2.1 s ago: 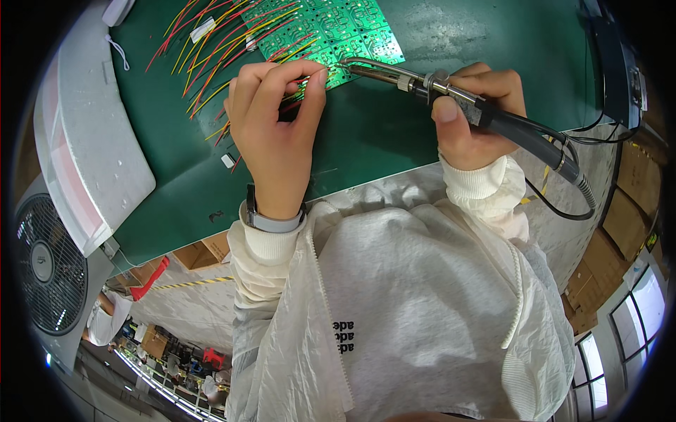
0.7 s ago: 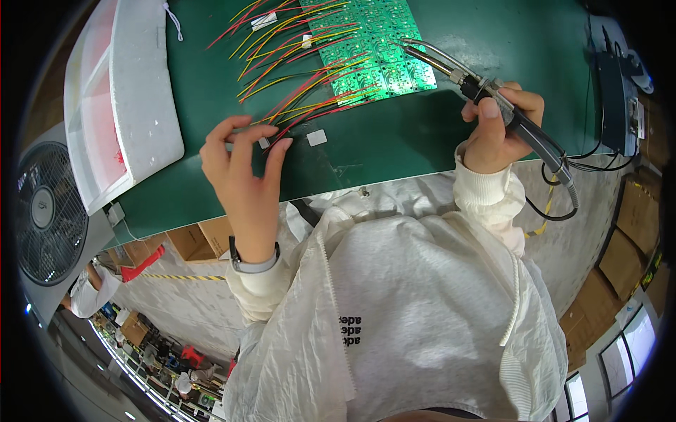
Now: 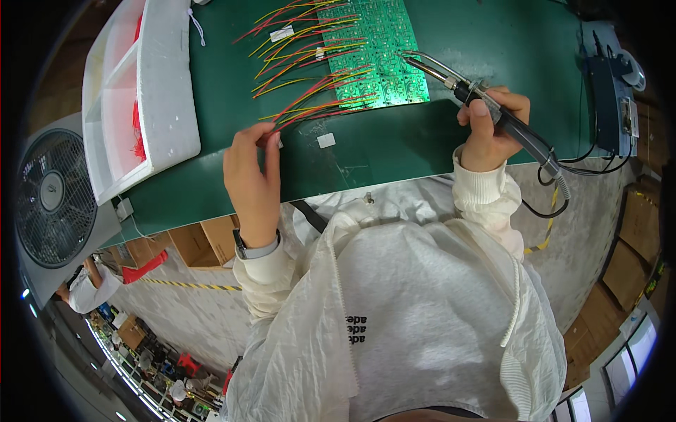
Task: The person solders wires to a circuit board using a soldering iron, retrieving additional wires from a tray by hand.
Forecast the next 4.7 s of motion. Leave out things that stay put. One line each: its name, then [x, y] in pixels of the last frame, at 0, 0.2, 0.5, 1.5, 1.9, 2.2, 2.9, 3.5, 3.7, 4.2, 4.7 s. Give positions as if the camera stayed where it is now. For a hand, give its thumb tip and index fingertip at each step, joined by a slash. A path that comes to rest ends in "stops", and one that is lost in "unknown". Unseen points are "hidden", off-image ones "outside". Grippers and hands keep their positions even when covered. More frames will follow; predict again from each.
left hand: [275, 137]/[270, 129] [259, 135]/[255, 128] [244, 134]/[240, 125] [150, 104]/[146, 104] [148, 103]/[147, 102] [141, 96]/[139, 93] [131, 90]/[129, 85] [140, 77]/[143, 75] [138, 78]/[142, 75] [134, 82]/[139, 78] [121, 81]/[126, 75]

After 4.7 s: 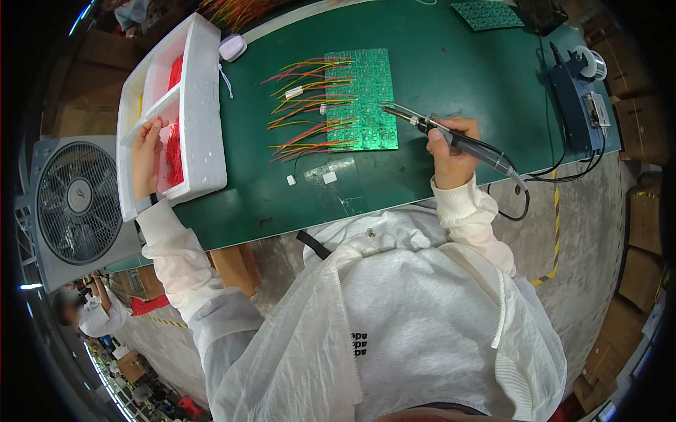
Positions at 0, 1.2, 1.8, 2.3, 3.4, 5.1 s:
soldering iron with solder feed tube: [451, 138] [467, 117] [446, 80] [440, 86] [428, 90] [434, 95]
short red wire: [156, 132] [304, 56] [329, 74] [332, 87] [334, 92] [332, 84]
left hand: [158, 120]/[162, 117] [315, 51]/[314, 50] [340, 71]/[340, 68] [347, 84]/[346, 81] [347, 85]/[346, 79] [330, 96]/[331, 87]
right hand: [430, 132]/[443, 124] [446, 108]/[460, 105] [424, 75]/[439, 73] [422, 82]/[435, 77] [408, 84]/[424, 82] [414, 93]/[432, 87]

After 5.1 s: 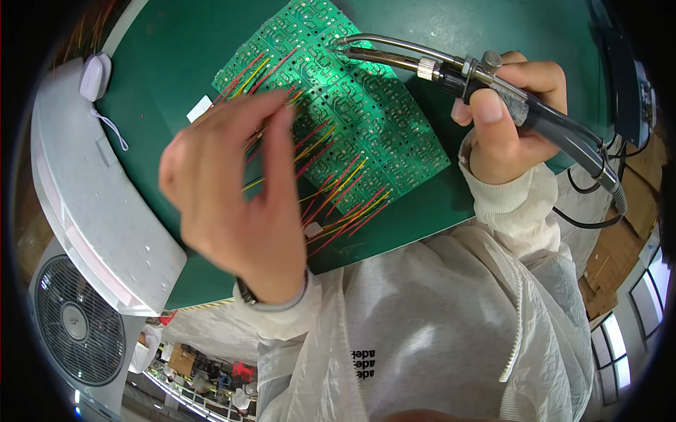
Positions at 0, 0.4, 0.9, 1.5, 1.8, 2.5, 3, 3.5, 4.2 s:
soldering iron with solder feed tube: [515, 104] [513, 126] [502, 125] [495, 125] [492, 126] [487, 134] [498, 140] [531, 122] [528, 74]
green circuit board panel with wires: [333, 109] [333, 109] [333, 109] [333, 109] [333, 109] [333, 109] [333, 109] [333, 109] [319, 99]
short red wire: [261, 82] [261, 82] [261, 82] [261, 82] [261, 82] [261, 82] [261, 82] [261, 82] [222, 91]
short red wire: [264, 124] [288, 119] [287, 118] [284, 118] [284, 120] [284, 119] [286, 120] [251, 99] [251, 99]
left hand: [268, 110]/[262, 94] [307, 98]/[306, 85] [306, 102]/[304, 90] [304, 101]/[302, 89] [304, 102]/[301, 88] [301, 101]/[297, 82] [304, 99]/[297, 85] [340, 119]/[304, 83] [382, 169]/[309, 69]
right hand: [475, 97]/[503, 72] [472, 118]/[503, 93] [459, 119]/[486, 93] [454, 121]/[481, 95] [450, 123]/[478, 93] [435, 132]/[470, 95] [450, 140]/[487, 102] [490, 107]/[518, 79] [490, 51]/[512, 43]

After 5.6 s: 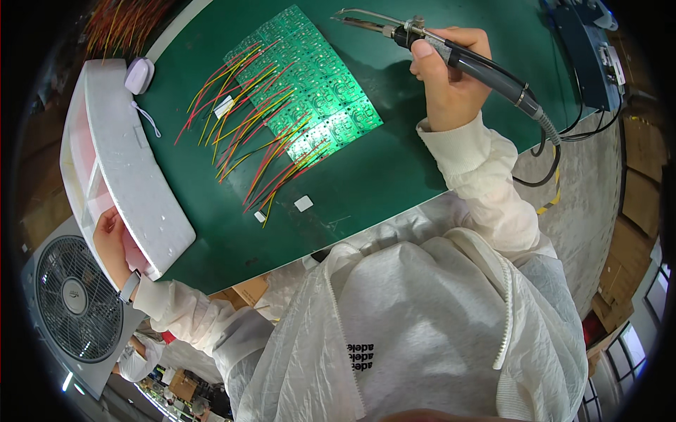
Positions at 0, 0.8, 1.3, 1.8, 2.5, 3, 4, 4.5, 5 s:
soldering iron with solder feed tube: [450, 54] [447, 52] [444, 51] [450, 65] [458, 88] [455, 89] [435, 96] [430, 96] [427, 98]
short red wire: hidden hidden hidden [89, 157] [285, 98] [281, 100] [280, 110] stops
left hand: [117, 216]/[116, 209] [108, 195]/[108, 191] [106, 187]/[108, 180] [86, 159]/[89, 155] [291, 95]/[287, 90] [289, 99]/[285, 91] [297, 97]/[294, 92] [297, 96]/[295, 92] unknown

